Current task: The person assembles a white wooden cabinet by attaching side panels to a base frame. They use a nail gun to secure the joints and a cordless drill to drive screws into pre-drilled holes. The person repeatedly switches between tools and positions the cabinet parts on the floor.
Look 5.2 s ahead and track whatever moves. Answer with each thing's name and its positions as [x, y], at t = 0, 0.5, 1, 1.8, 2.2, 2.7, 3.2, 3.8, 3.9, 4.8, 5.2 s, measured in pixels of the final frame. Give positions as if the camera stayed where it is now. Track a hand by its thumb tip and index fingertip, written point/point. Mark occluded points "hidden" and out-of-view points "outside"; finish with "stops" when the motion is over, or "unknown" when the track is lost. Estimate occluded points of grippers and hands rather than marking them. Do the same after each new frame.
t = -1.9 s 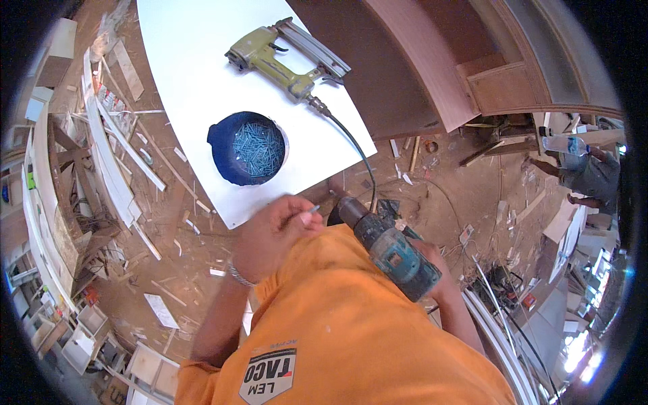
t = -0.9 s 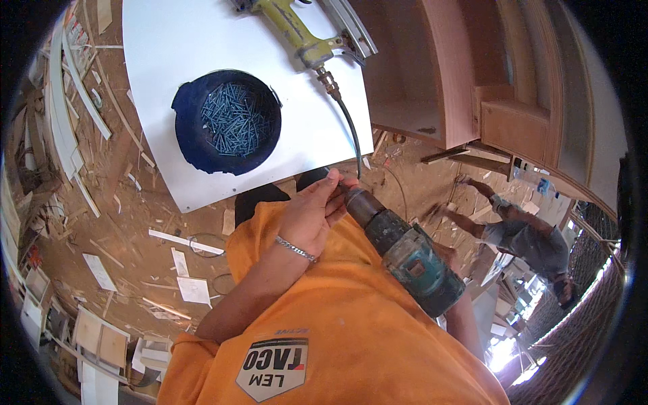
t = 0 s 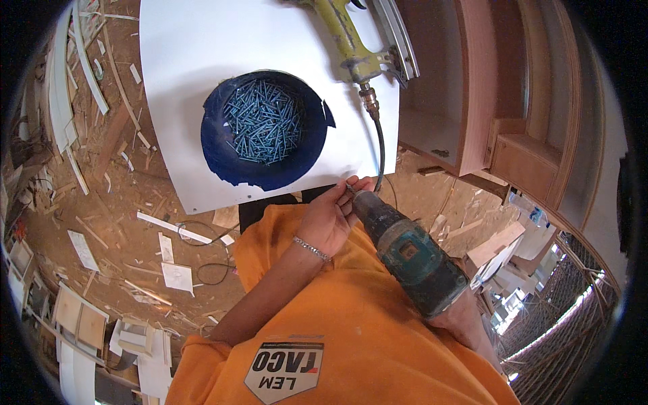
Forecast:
teal cordless drill: [410, 256] [404, 257] [399, 252] [397, 237] [396, 235] [394, 286] [397, 303] [408, 282] [415, 273] [435, 247] [446, 216]
small blue screw: hidden hidden hidden hidden [313, 148] [320, 204] [362, 207] [377, 178] [380, 176] [388, 175] [425, 161]
left hand: [340, 182]/[355, 181] [338, 179]/[352, 180] [325, 219]/[317, 219] [286, 122]/[284, 120] [295, 153]/[287, 147] [322, 211]/[328, 208] [373, 199]/[371, 200] [383, 182]/[385, 184] [382, 179]/[387, 180] [377, 172]/[391, 176] [488, 279]/[484, 253]
right hand: [395, 287]/[400, 261] [400, 290]/[406, 264] [394, 287]/[402, 258] [392, 277]/[397, 244] [396, 270]/[406, 237] [398, 301]/[401, 270] [397, 314]/[398, 293] [410, 295]/[413, 275] [416, 291]/[419, 270] [427, 279]/[434, 253] [424, 270]/[430, 243]

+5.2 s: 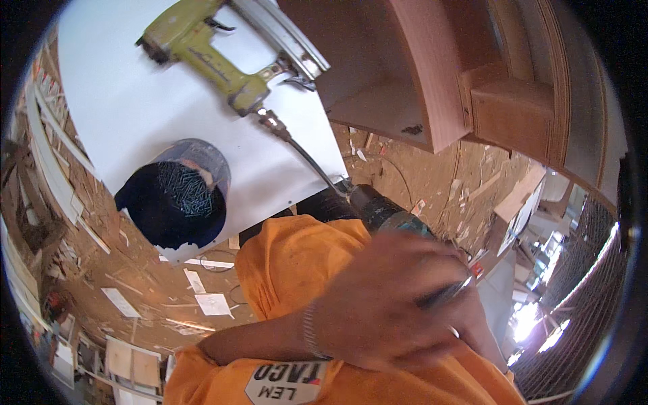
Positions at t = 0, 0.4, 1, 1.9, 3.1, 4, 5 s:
teal cordless drill: [397, 228] [383, 233] [374, 223] [381, 242] [408, 263] [424, 242] hidden
small blue screw: [341, 178] [326, 179] [322, 178] [336, 190] hidden hidden hidden
small white edging scrap: hidden hidden hidden hidden [304, 158] [339, 143] [83, 316]
left hand: [443, 311]/[437, 278] [460, 306]/[465, 289] [455, 297]/[462, 278] [447, 272]/[451, 267] [317, 170]/[315, 153] [341, 157]/[332, 140] [84, 323]/[85, 320]
right hand: [389, 286]/[395, 253] [393, 282]/[397, 251] [395, 282]/[400, 253] [408, 272]/[413, 246] [386, 277]/[389, 257] [389, 254]/[394, 233] [66, 339]/[52, 318]

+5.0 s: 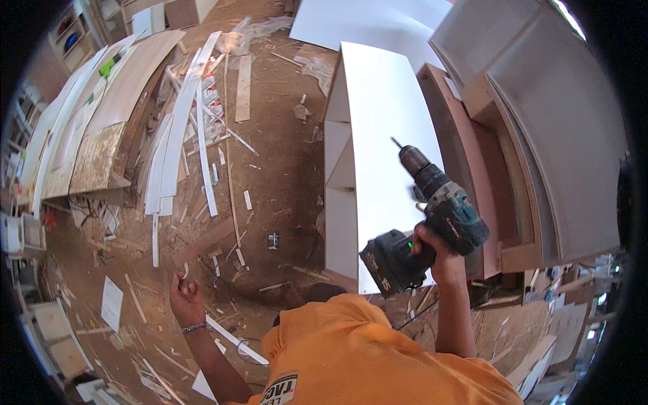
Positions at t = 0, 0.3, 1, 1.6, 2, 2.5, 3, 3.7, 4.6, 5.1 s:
teal cordless drill: [441, 213] [410, 169] [415, 113] [409, 103] stops
olive-green pneumatic nail gun: [438, 211] [438, 211] [438, 211] [438, 211] [438, 211] [438, 211] [438, 211] [429, 205] [486, 90] [405, 48]
small white edging scrap: [185, 270] [180, 246] hidden hidden hidden hidden hidden hidden hidden hidden
left hand: [176, 275]/[181, 275] [211, 249]/[217, 250] [253, 86]/[256, 91] [290, 30]/[291, 34] [336, 46]/[336, 49] [350, 49]/[348, 53] [361, 61]/[360, 65] [348, 51]/[349, 54] [365, 29]/[367, 33] [382, 56]/[392, 65]
right hand: [418, 234]/[423, 223] [402, 172]/[404, 172] [414, 129]/[413, 134] [386, 164]/[390, 173] [423, 252]/[422, 256] [392, 261]/[390, 264] [409, 263]/[405, 260] [427, 212]/[433, 212] [478, 90]/[487, 94] [396, 41]/[402, 48]

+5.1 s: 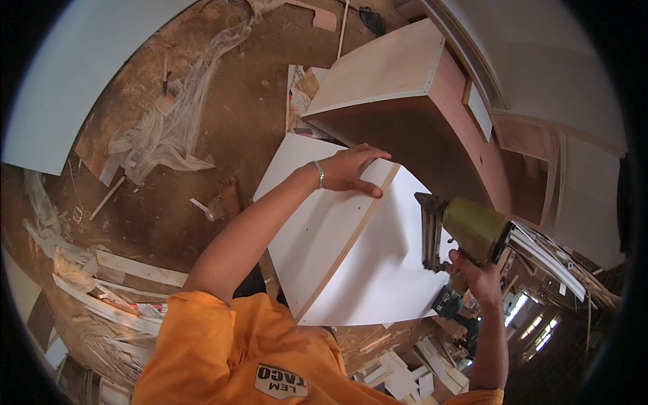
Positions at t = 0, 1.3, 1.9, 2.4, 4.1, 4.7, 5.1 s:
olive-green pneumatic nail gun: [464, 235] [442, 213] [443, 214] [437, 226] [414, 267] [407, 274] [400, 287]
left hand: [378, 196]/[383, 155] [389, 190]/[388, 160] [388, 190]/[389, 154] [374, 193]/[373, 153] [333, 290]/[333, 263] [330, 291]/[330, 264] [318, 306]/[320, 281]
right hand: [453, 255]/[459, 243] [436, 233]/[435, 227] [435, 231]/[432, 229] [430, 243]/[429, 249] [404, 282]/[406, 284] [394, 294]/[399, 285] [391, 308]/[393, 296]

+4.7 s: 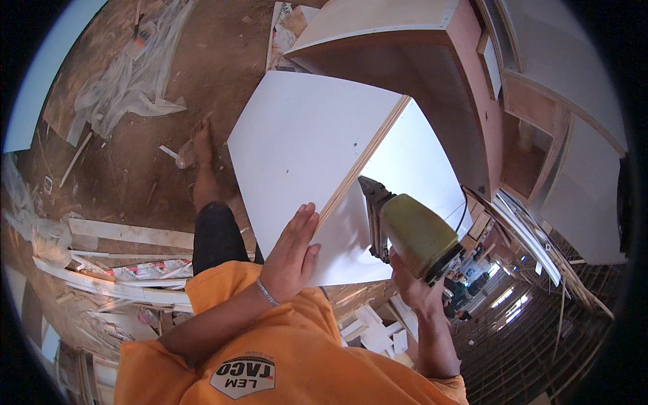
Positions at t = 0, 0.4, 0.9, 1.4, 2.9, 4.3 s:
olive-green pneumatic nail gun: [410, 233] [398, 246] [393, 245] [374, 274] [396, 242] [396, 242]
left hand: [313, 248]/[313, 215] [299, 266]/[300, 236] [295, 267]/[294, 237] [264, 283]/[264, 273] [326, 140]/[308, 115] [422, 245]/[419, 235]
right hand: [390, 255]/[395, 245] [384, 270]/[386, 255] [375, 273]/[386, 251] [362, 302]/[368, 278] [384, 288]/[397, 277] [457, 256]/[454, 254]

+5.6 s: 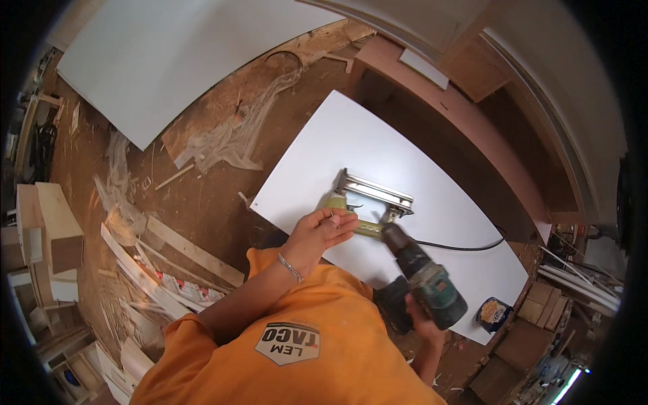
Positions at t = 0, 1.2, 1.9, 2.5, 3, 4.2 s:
teal cordless drill: [425, 283] [298, 223] [299, 201] [297, 206] [269, 169] [285, 215]
small blue screw: [335, 219] [293, 194] [297, 193] [293, 190] [269, 164] [279, 173]
left hand: [335, 214]/[343, 215] [280, 178]/[294, 182] [286, 183]/[293, 181] [283, 187]/[286, 188] [263, 176]/[273, 158] [272, 170]/[274, 160]
right hand: [410, 298]/[414, 293] [287, 259]/[295, 245] [268, 241]/[297, 229] [273, 245]/[294, 230] [273, 216]/[283, 208] [284, 254]/[307, 231]

